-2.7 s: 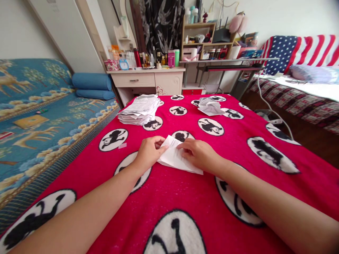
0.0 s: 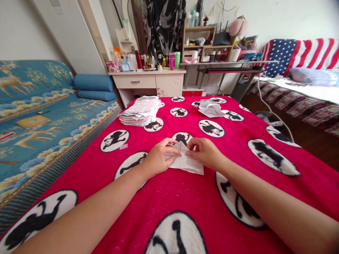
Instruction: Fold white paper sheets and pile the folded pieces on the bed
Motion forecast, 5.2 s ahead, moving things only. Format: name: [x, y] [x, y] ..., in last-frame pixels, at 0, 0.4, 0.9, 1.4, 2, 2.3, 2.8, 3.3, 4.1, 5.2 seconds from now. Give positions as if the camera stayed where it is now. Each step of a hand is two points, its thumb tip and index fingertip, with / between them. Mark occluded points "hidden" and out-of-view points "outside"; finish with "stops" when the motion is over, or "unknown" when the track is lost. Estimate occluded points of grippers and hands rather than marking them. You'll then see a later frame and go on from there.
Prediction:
folded white paper sheet: [185, 159] [181, 153] [178, 146] [174, 135] [188, 149] [192, 151] [190, 152] [189, 152] [189, 153] [183, 143]
left hand: [175, 156]/[182, 155] [174, 153]/[178, 145] [175, 145]/[172, 135] [171, 141]/[166, 126] [172, 142]/[172, 143] [186, 163]/[186, 158] [185, 165]/[188, 160] [185, 165]/[188, 160] [184, 164]/[184, 155] [183, 152]/[181, 138]
right hand: [188, 153]/[189, 152] [187, 149]/[187, 144] [188, 138]/[189, 137] [179, 145]/[179, 143] [192, 149]/[191, 150] [191, 140]/[195, 147] [194, 156]/[194, 145] [194, 154]/[191, 145] [195, 156]/[197, 148] [189, 142]/[187, 142]

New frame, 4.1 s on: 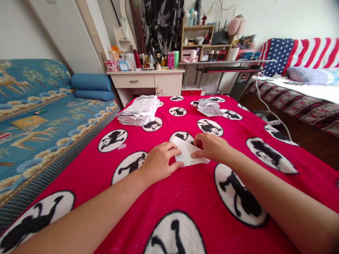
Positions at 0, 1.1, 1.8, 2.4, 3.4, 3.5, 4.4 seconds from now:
folded white paper sheet: [188, 152] [182, 143] [183, 129] [184, 160] [183, 165] [183, 165] [186, 161]
left hand: [183, 163]/[182, 154] [182, 151]/[180, 137] [185, 153]/[183, 138] [177, 157]/[177, 151] [178, 166]/[174, 159] [178, 166]/[177, 154] [173, 157]/[171, 157]
right hand: [194, 155]/[196, 147] [188, 141]/[185, 142] [176, 146]/[173, 141] [192, 153]/[191, 149] [192, 162]/[192, 154] [192, 164]/[191, 155] [188, 154]/[191, 156]

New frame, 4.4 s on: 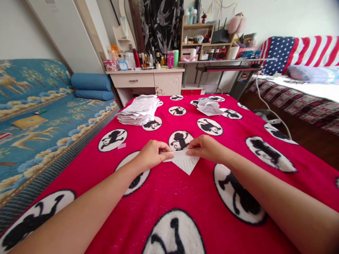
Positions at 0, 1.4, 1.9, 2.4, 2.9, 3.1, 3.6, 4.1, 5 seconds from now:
folded white paper sheet: [185, 160] [181, 152] [179, 130] [171, 141] [180, 154] [181, 154] [177, 152] [175, 150] [179, 146]
left hand: [173, 156]/[171, 156] [168, 144]/[161, 152] [168, 137]/[167, 145] [177, 145]/[175, 153] [183, 155]/[180, 160] [183, 155]/[179, 161] [179, 149]/[175, 161] [170, 149]/[165, 153] [169, 152]/[180, 149]
right hand: [188, 153]/[190, 155] [191, 148]/[195, 152] [191, 134]/[190, 138] [179, 144]/[178, 150] [178, 144]/[181, 152] [180, 144]/[183, 152] [177, 153]/[177, 153] [181, 147]/[183, 149] [187, 146]/[189, 142]

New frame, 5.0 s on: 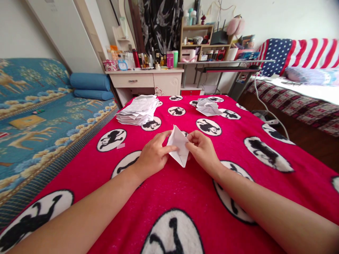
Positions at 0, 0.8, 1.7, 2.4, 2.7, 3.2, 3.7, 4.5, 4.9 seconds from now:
folded white paper sheet: [179, 146] [174, 146] [178, 154] [178, 155] [177, 155] [176, 158] [179, 158] [174, 141] [172, 145]
left hand: [168, 152]/[179, 149] [172, 147]/[170, 132] [173, 150]/[174, 146] [174, 149]/[174, 147] [174, 148]/[173, 148] [170, 144]/[169, 147] [176, 151]/[177, 151] [173, 145]/[174, 135] [169, 142]/[166, 132]
right hand: [186, 145]/[188, 142] [178, 145]/[180, 139] [178, 143]/[183, 151] [178, 143]/[183, 151] [178, 142]/[183, 152] [176, 146]/[186, 153] [177, 145]/[185, 153] [181, 140]/[178, 147] [181, 139]/[183, 137]

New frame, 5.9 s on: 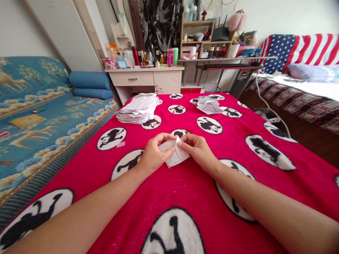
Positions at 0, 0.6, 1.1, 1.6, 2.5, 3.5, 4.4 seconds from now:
folded white paper sheet: [175, 152] [175, 151] [177, 153] [174, 155] [177, 155] [178, 144] [173, 154]
left hand: [175, 149]/[174, 140] [176, 150]/[176, 139] [173, 144]/[176, 140] [171, 141]/[172, 140] [178, 149]/[175, 143] [170, 146]/[175, 148] [171, 145]/[172, 141]
right hand: [177, 143]/[180, 146] [179, 142]/[181, 145] [178, 143]/[181, 147] [175, 144]/[184, 150] [177, 141]/[180, 145] [185, 144]/[179, 146] [178, 149]/[179, 145]

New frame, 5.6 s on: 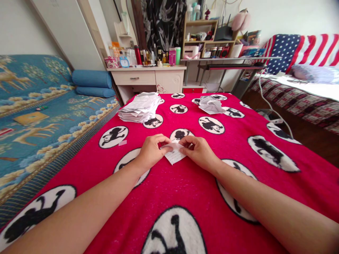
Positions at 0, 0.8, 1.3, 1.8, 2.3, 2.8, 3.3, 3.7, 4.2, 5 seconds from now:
folded white paper sheet: [174, 152] [173, 153] [173, 154] [172, 154] [175, 147] [176, 149] [173, 150] [174, 145] [177, 138] [179, 150]
left hand: [173, 147]/[172, 145] [166, 153]/[170, 154] [160, 154]/[170, 157] [167, 172]/[171, 157] [176, 145]/[171, 152] [177, 145]/[176, 143] [174, 142]/[174, 148] [173, 137]/[171, 134] [175, 141]/[168, 134] [176, 148]/[172, 149]
right hand: [183, 149]/[178, 148] [185, 157]/[177, 159] [186, 163]/[178, 161] [185, 161]/[174, 158] [178, 144]/[177, 149] [179, 146]/[181, 153] [175, 154]/[177, 154] [182, 141]/[182, 133] [187, 134]/[188, 140] [180, 145]/[179, 141]

